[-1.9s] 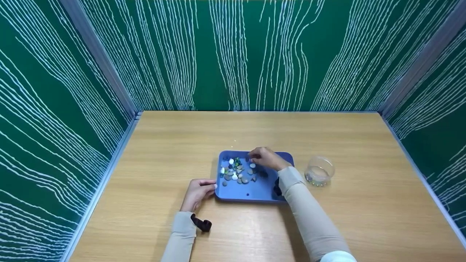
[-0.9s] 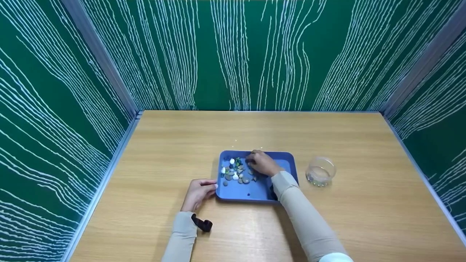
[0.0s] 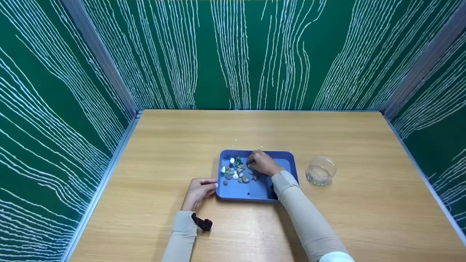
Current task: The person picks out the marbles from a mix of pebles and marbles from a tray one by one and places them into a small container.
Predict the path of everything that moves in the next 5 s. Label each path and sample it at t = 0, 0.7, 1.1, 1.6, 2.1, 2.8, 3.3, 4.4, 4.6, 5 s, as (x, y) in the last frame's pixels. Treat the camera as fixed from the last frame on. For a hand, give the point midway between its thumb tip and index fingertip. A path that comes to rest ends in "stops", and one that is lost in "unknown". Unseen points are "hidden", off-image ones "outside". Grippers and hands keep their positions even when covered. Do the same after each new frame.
green glass marble: (249, 163) (252, 162) (256, 161) (265, 158) (282, 156) (304, 158) (314, 161) hidden hidden hidden
right hand: (257, 163) (259, 163) (264, 159) (274, 157) (290, 154) (313, 157) (323, 159) (322, 157) (320, 156) (314, 153)

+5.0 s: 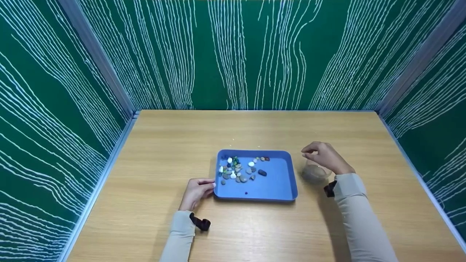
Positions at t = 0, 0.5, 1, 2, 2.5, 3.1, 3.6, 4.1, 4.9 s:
right hand: (311, 152) (303, 151) (290, 150) (260, 153) (247, 157) (242, 163) stops

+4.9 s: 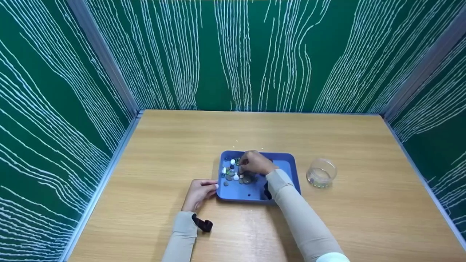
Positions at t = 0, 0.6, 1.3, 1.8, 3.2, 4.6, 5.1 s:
green glass marble: (241, 164) (251, 163) (270, 161) (285, 162) (319, 166) hidden hidden
right hand: (248, 166) (259, 162) (279, 160) (293, 161) (327, 165) (323, 163) (315, 160)

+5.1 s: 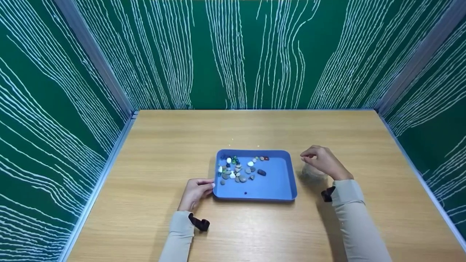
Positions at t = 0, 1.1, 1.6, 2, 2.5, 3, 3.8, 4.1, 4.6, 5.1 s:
right hand: (310, 156) (279, 152) (269, 152) (261, 152) (251, 154) (245, 157) (242, 159) stops

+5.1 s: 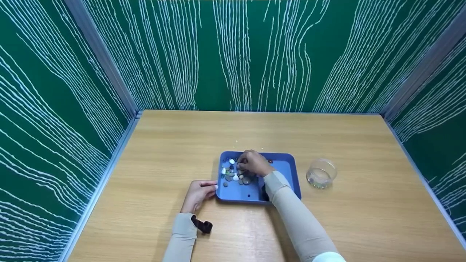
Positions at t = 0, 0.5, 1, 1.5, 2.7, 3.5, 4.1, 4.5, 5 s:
green glass marble: (238, 164) (243, 162) (250, 160) (265, 157) (308, 160) (318, 163) (320, 164) hidden hidden
right hand: (247, 163) (251, 160) (259, 158) (273, 155) (316, 159) (326, 162) (328, 162) (327, 161) (321, 156)

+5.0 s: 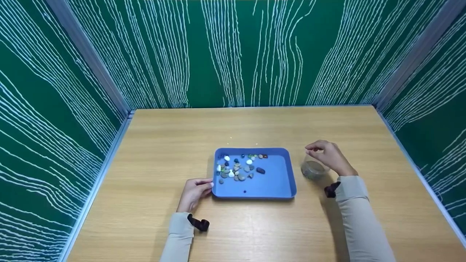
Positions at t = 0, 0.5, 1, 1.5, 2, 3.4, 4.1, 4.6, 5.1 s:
right hand: (315, 149) (301, 146) (285, 145) (272, 147) (264, 151) (258, 155) stops

